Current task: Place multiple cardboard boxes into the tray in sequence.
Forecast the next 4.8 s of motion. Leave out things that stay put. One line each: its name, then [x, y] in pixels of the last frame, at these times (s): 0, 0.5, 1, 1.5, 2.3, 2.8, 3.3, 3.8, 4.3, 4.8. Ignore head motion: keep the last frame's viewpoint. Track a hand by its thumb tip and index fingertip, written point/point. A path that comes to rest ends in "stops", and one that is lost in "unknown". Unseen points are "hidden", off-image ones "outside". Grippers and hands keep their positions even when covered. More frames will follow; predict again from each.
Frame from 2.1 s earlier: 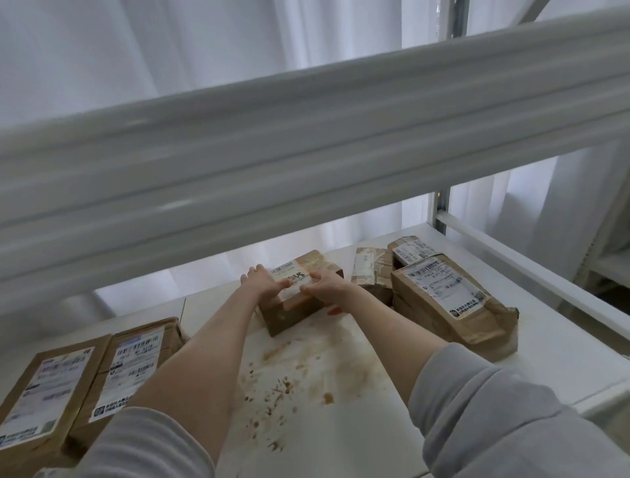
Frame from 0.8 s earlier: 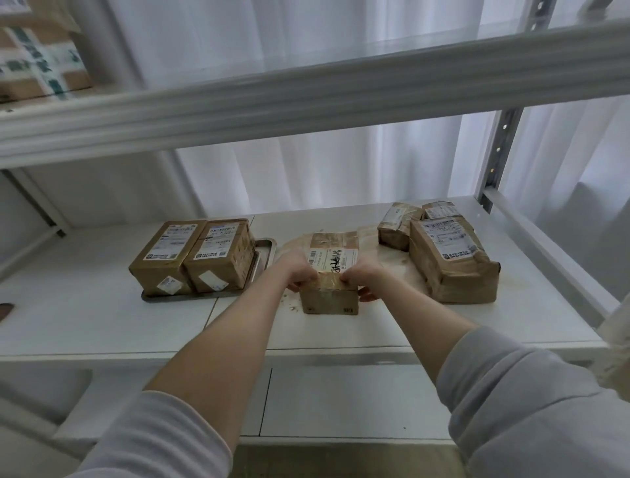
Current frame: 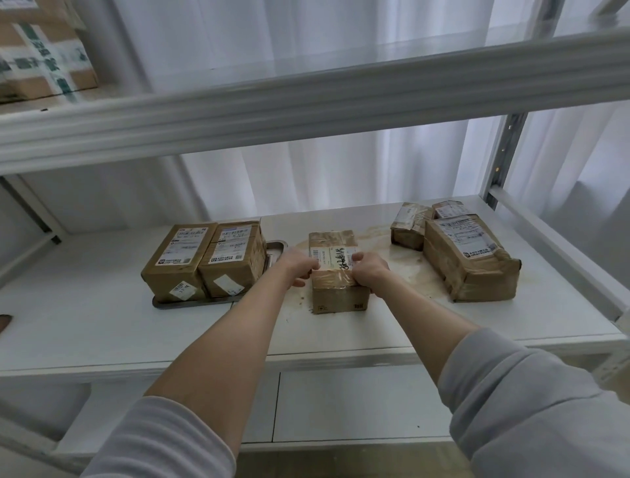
taped cardboard box with orange-edged label: [337, 272] [348, 267] [341, 262] [349, 250] [336, 262] [331, 257] [327, 237] [335, 231] [334, 231] [329, 233]
left hand: [317, 267]/[315, 268] [324, 253]/[337, 248] [312, 243]/[322, 242] [333, 241]/[333, 244] [349, 251]/[330, 252] [342, 250]/[333, 259] [310, 227]/[324, 245] [316, 229]/[316, 248] [319, 227]/[310, 248] [312, 220]/[299, 245]
right hand: [354, 268]/[351, 259] [324, 258]/[346, 253] [331, 254]/[348, 259] [331, 241]/[353, 246] [358, 243]/[358, 251] [354, 233]/[352, 237] [342, 242]/[348, 262] [337, 250]/[347, 256] [344, 256]/[355, 251] [363, 240]/[352, 249]

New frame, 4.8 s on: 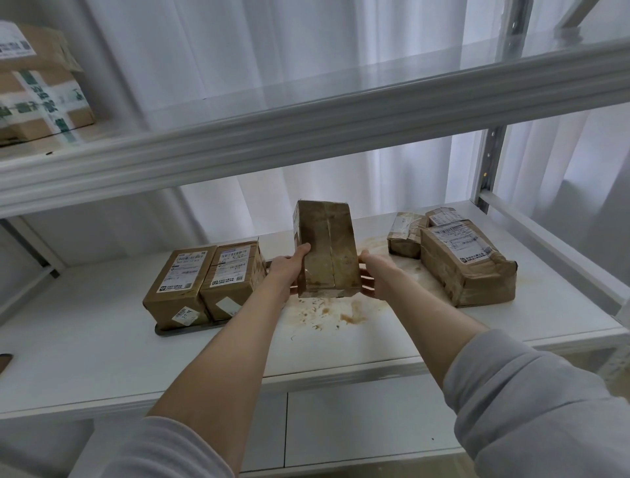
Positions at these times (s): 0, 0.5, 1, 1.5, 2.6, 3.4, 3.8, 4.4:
taped cardboard box with orange-edged label: [327, 248] [325, 253] [324, 255] [307, 239] [175, 252] [182, 258] [182, 258] [174, 260]
left hand: [310, 237]/[299, 262] [299, 250]/[299, 255] [333, 258]/[322, 261] [300, 234]/[309, 246] [134, 254]/[139, 247] [134, 263]/[134, 249] [138, 259]/[134, 247] [235, 227]/[241, 215]
right hand: [361, 252]/[351, 263] [337, 251]/[343, 266] [340, 248]/[344, 252] [325, 239]/[324, 267] [188, 259]/[179, 254] [185, 264]/[186, 261] [185, 262]/[190, 255] [274, 229]/[282, 231]

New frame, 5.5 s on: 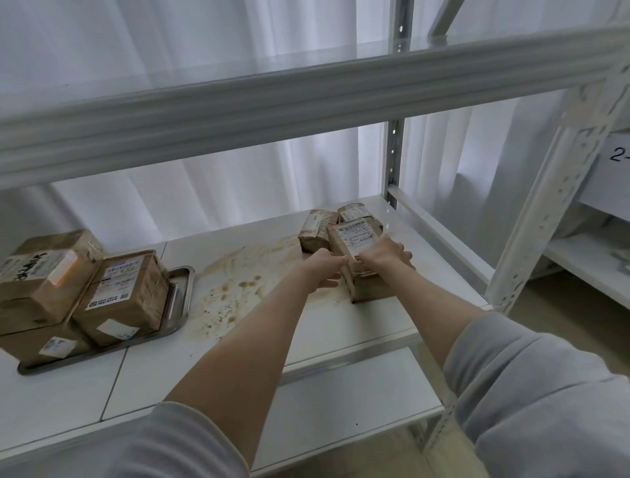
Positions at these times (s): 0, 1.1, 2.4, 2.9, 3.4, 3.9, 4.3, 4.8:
large crumpled cardboard box: [366, 258] [266, 248] [253, 245] [244, 247] [238, 247] [245, 253] [243, 254] [228, 246]
left hand: [348, 257]/[345, 264] [207, 246]/[198, 244] [234, 236]/[228, 237] [239, 237]/[216, 234] [244, 247]/[188, 237] [246, 270]/[197, 236] [250, 254]/[213, 233] [212, 226]/[223, 239]
right hand: [365, 254]/[379, 246] [271, 260]/[266, 260] [265, 249]/[270, 236] [263, 244]/[259, 237] [256, 244]/[237, 239] [262, 239]/[267, 231] [256, 245]/[262, 236] [256, 220]/[261, 243]

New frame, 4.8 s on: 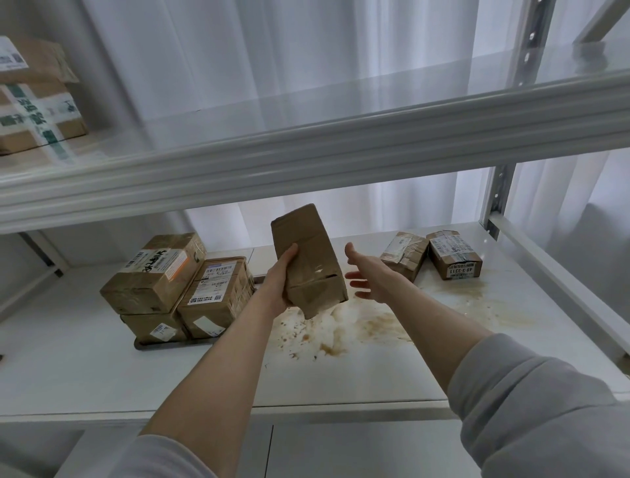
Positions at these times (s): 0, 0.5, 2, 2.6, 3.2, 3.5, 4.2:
large crumpled cardboard box: [308, 260] [318, 262] [315, 267] [307, 260] [313, 244] [286, 244] [216, 254]
left hand: [301, 245]/[308, 257] [289, 259]/[289, 254] [302, 251]/[300, 264] [299, 235]/[280, 255] [286, 249]/[291, 268] [253, 240]/[251, 250] [171, 252]/[169, 250]
right hand: [343, 243]/[344, 265] [342, 268]/[341, 265] [339, 259]/[339, 257] [304, 267]/[317, 252] [323, 245]/[324, 255] [295, 249]/[320, 242] [202, 249]/[213, 258]

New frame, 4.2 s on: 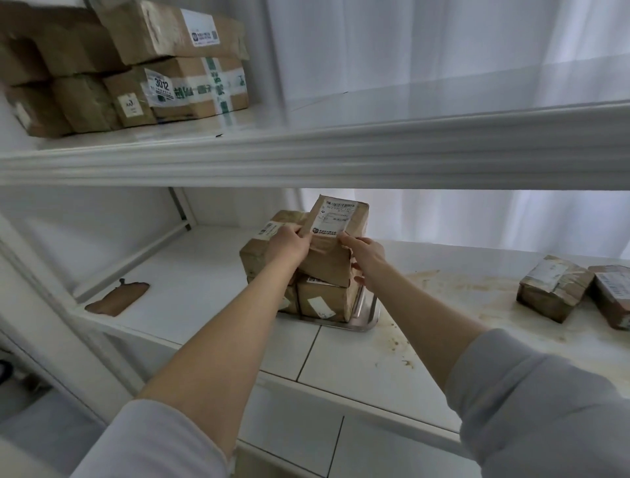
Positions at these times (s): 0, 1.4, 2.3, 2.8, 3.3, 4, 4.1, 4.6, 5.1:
small stained cardboard box: [554, 288] [554, 288] [554, 288] [554, 288] [567, 280] [526, 296] [522, 291] [521, 283] [526, 270]
left hand: [309, 229]/[303, 226] [301, 240]/[296, 232] [419, 231]/[417, 224] [517, 267]/[517, 261] [607, 305]/[548, 262] [549, 305]/[519, 299] [539, 291]/[526, 299] [504, 280]/[523, 302] [529, 312]/[525, 295]
right hand: [338, 232]/[341, 242] [321, 241]/[341, 253] [455, 237]/[441, 258] [569, 288]/[565, 287] outside/[629, 314] [598, 321]/[591, 314] [580, 312]/[580, 311] [546, 295]/[535, 305] [559, 281]/[534, 296]

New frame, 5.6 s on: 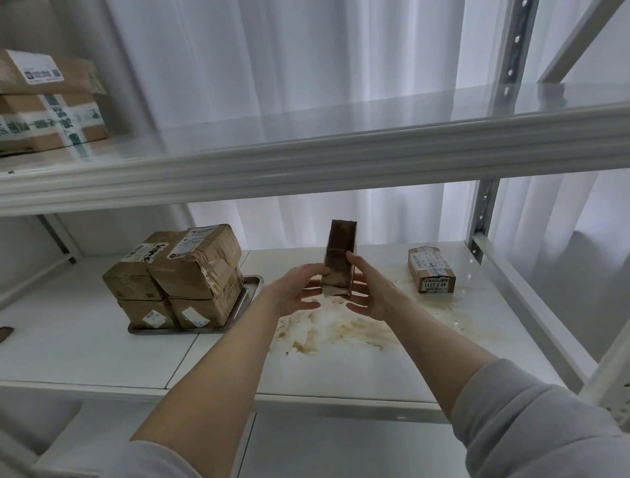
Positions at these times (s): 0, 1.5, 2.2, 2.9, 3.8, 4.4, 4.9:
small stained cardboard box: [340, 258] [167, 222] [139, 235] [146, 238] [147, 246] stops
small cardboard box with white labels: [431, 269] [431, 269] [431, 269] [431, 269] [431, 269] [427, 268] [398, 274]
left hand: [329, 273]/[331, 274] [171, 222]/[154, 217] [124, 231]/[106, 232] [132, 238]/[119, 229] [333, 239]/[337, 250] [386, 273]/[383, 269] [359, 271]/[355, 272]
right hand: [344, 257]/[339, 278] [190, 227]/[187, 226] [186, 230]/[176, 226] [210, 234]/[209, 229] [362, 247]/[370, 244] [408, 269]/[443, 259] [390, 281]/[415, 267]

